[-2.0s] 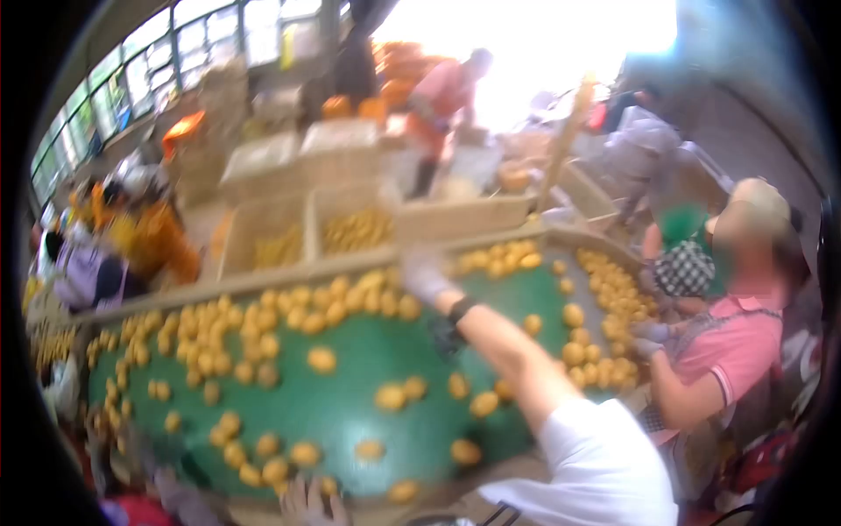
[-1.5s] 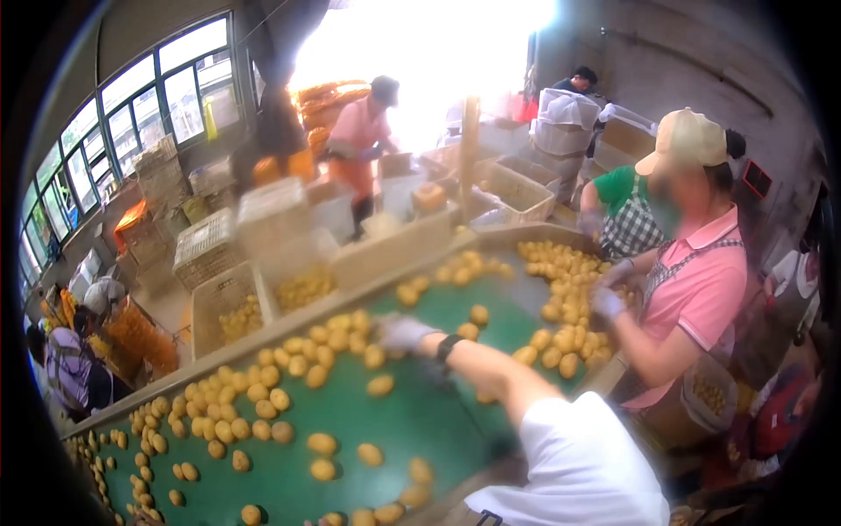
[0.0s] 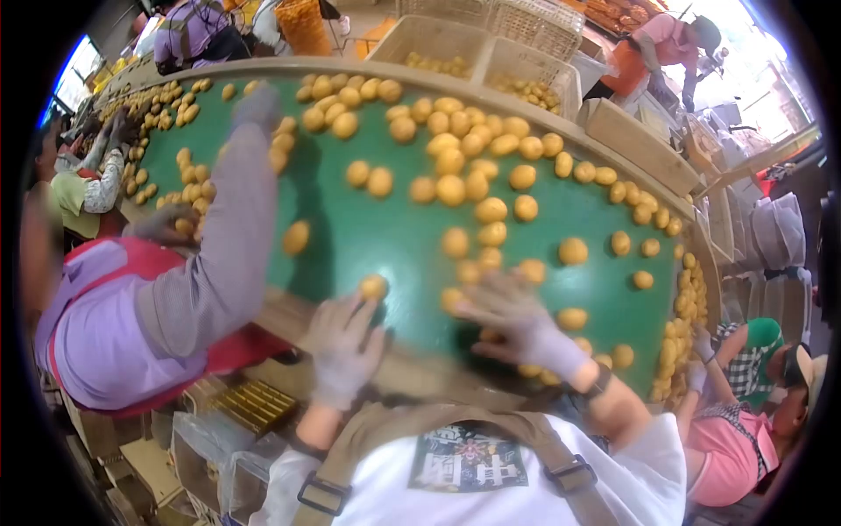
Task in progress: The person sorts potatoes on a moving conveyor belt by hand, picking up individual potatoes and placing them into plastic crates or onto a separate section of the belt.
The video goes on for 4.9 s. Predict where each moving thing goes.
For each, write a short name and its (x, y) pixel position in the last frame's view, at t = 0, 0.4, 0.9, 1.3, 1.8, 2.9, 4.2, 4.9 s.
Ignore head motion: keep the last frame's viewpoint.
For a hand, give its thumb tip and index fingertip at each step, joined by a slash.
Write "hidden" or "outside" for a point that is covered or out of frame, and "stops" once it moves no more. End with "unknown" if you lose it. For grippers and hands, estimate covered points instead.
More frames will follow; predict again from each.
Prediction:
handful of yellow potatoes: hidden hidden hidden (381, 251) hidden (186, 32) hidden hidden
left hand: (377, 330)/(372, 302) (328, 306)/(328, 285) (268, 283)/(271, 262) (245, 268)/(247, 252) (206, 213)/(204, 213) (189, 189)/(192, 176) (159, 203)/(162, 188) (154, 197)/(157, 183)
right hand: (478, 345)/(463, 303) (485, 367)/(490, 320) (445, 282)/(442, 255) (382, 262)/(376, 230) (311, 193)/(305, 172) outside (277, 166)/(282, 146) (244, 108)/(256, 99)

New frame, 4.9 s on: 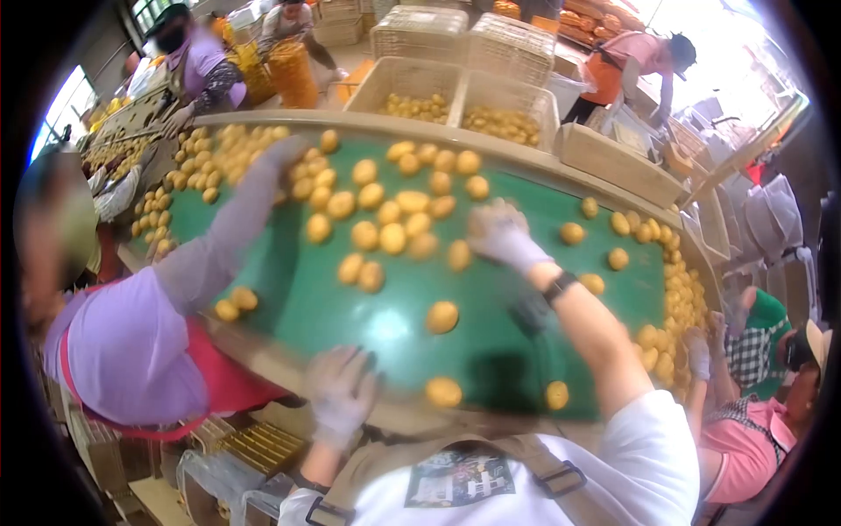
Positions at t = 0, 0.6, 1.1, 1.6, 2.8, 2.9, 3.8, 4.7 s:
pair of small yellow potatoes: (486, 217) (304, 440) hidden hidden hidden hidden hidden hidden
handful of yellow potatoes: hidden hidden hidden hidden (706, 331) (781, 354) hidden hidden
left hand: (368, 377)/(364, 356) (286, 423)/(309, 419) (292, 367)/(305, 354) (350, 389)/(368, 366) (336, 376)/(320, 348) (358, 366)/(346, 334) (351, 370)/(344, 340) (460, 364)/(489, 351)
right hand: (474, 242)/(477, 228) (507, 363)/(509, 324) (542, 274)/(541, 250) (546, 320)/(541, 287) (682, 372)/(695, 345) (746, 330)/(766, 320) (562, 241)/(553, 206) (472, 398)/(464, 357)

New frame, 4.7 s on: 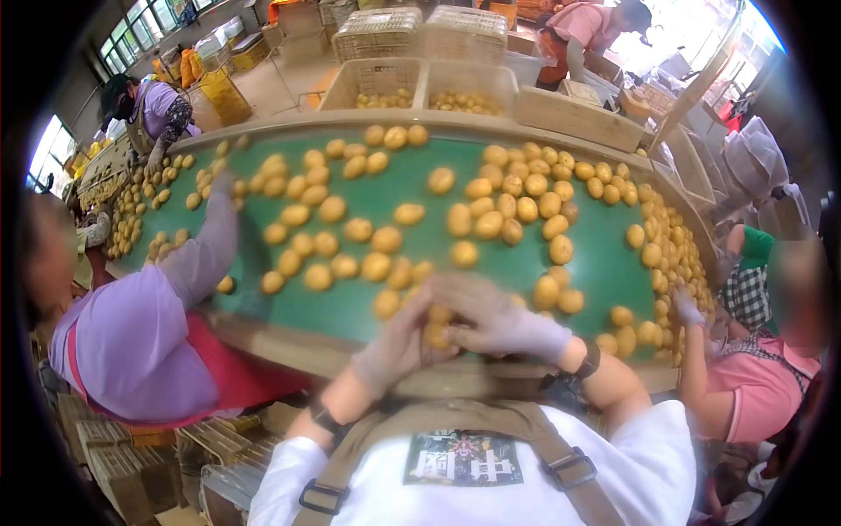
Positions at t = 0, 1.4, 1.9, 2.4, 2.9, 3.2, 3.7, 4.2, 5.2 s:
yellow potato: hidden hidden (335, 356) (365, 347) (363, 325) (375, 305) (297, 364) hidden hidden
left hand: (426, 293)/(456, 284) (311, 351)/(327, 323) (324, 337)/(345, 325) (353, 345)/(359, 322) (337, 315)/(352, 294) (341, 303)/(361, 281) (309, 383)/(309, 349) (234, 371)/(233, 357) (172, 304)/(169, 288)
right hand: (446, 330)/(430, 288) (448, 298)/(447, 268) (569, 304)/(582, 281) (596, 326)/(599, 300) (644, 185)/(659, 174) (502, 274)/(497, 237) (496, 362)/(491, 314) (468, 236)/(486, 193) (281, 149)/(290, 133)

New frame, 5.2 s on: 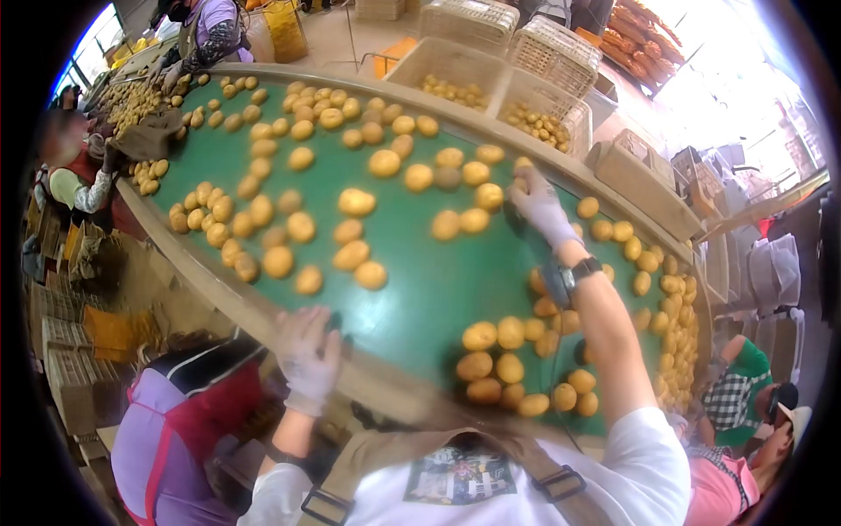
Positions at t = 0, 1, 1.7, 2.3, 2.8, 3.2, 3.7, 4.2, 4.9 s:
yellow potato: (523, 168) (237, 350) hidden hidden hidden hidden hidden hidden hidden
yellow potato: hidden hidden hidden (185, 225) (160, 204) (155, 199) hidden hidden hidden
left hand: (331, 335)/(327, 313) (245, 342)/(267, 303) (193, 278)/(205, 267) (178, 234)/(196, 215) (151, 211)/(162, 213) (152, 197)/(165, 195) (161, 199)/(172, 178) (155, 189)/(158, 184) (112, 193)/(119, 177)
right hand: (508, 190)/(514, 171) (301, 357)/(275, 303) (285, 228)/(297, 210) (186, 246)/(186, 214) (150, 222)/(163, 200) (140, 215)/(151, 191) (385, 209)/(429, 215) (204, 129)/(217, 114) (137, 172)/(139, 151)

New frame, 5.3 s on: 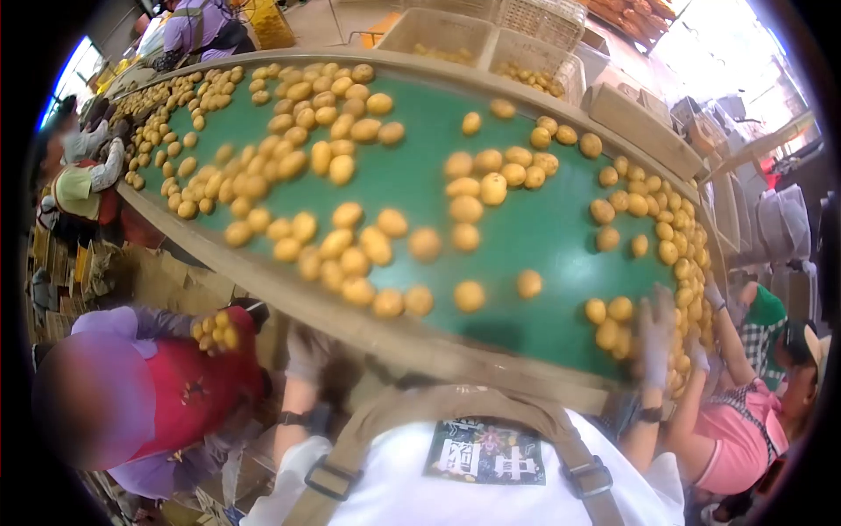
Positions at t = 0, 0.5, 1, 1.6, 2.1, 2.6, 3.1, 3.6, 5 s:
left hand: (300, 320)/(310, 309) (287, 270)/(267, 239) (383, 314)/(403, 284) (240, 194)/(242, 165) (309, 260)/(321, 226) (310, 263)/(326, 229) (315, 279)/(339, 259) (177, 181)/(179, 161) (194, 169)/(220, 162)
right hand: (645, 310)/(657, 290) (475, 248)/(474, 221) (503, 112)/(505, 105) (504, 171)/(503, 168) (598, 169)/(649, 121) (558, 183)/(578, 173) (470, 149)/(507, 134) (255, 167)/(251, 140) (209, 169)/(220, 134)

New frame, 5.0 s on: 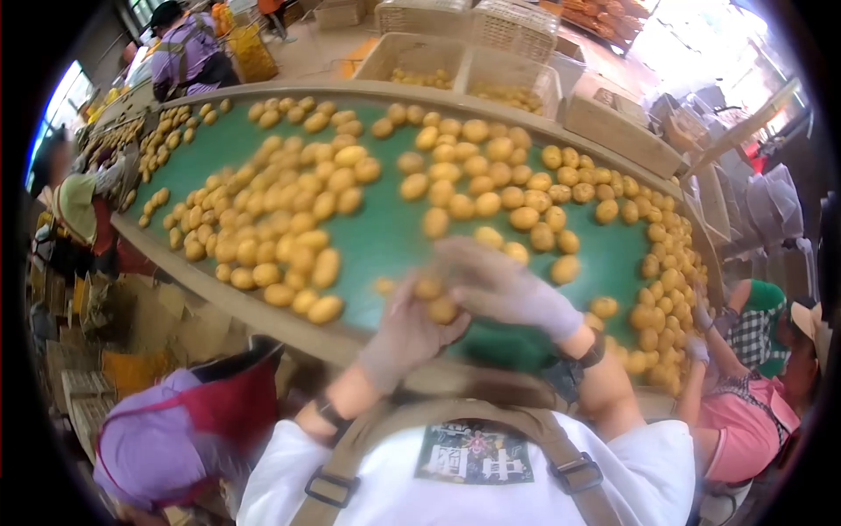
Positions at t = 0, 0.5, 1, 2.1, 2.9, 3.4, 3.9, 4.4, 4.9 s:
pair of brownish yellow potatoes: (435, 297) (253, 348) (290, 259) (206, 312) hidden hidden hidden hidden hidden
left hand: (422, 278)/(447, 267) (235, 321)/(265, 311) (262, 231)/(300, 210) (200, 260)/(239, 251) (145, 240)/(152, 218) (201, 284)/(216, 276) (115, 178)/(113, 153) (182, 215)/(192, 177) (169, 288)/(175, 250)
right hand: (470, 285)/(459, 241) (613, 228)/(626, 222) (320, 222)/(327, 196) (235, 267)/(215, 231) (565, 245)/(562, 236) (241, 128)/(265, 117) (197, 113)/(214, 93) (272, 154)/(294, 132) (297, 100)/(312, 89)

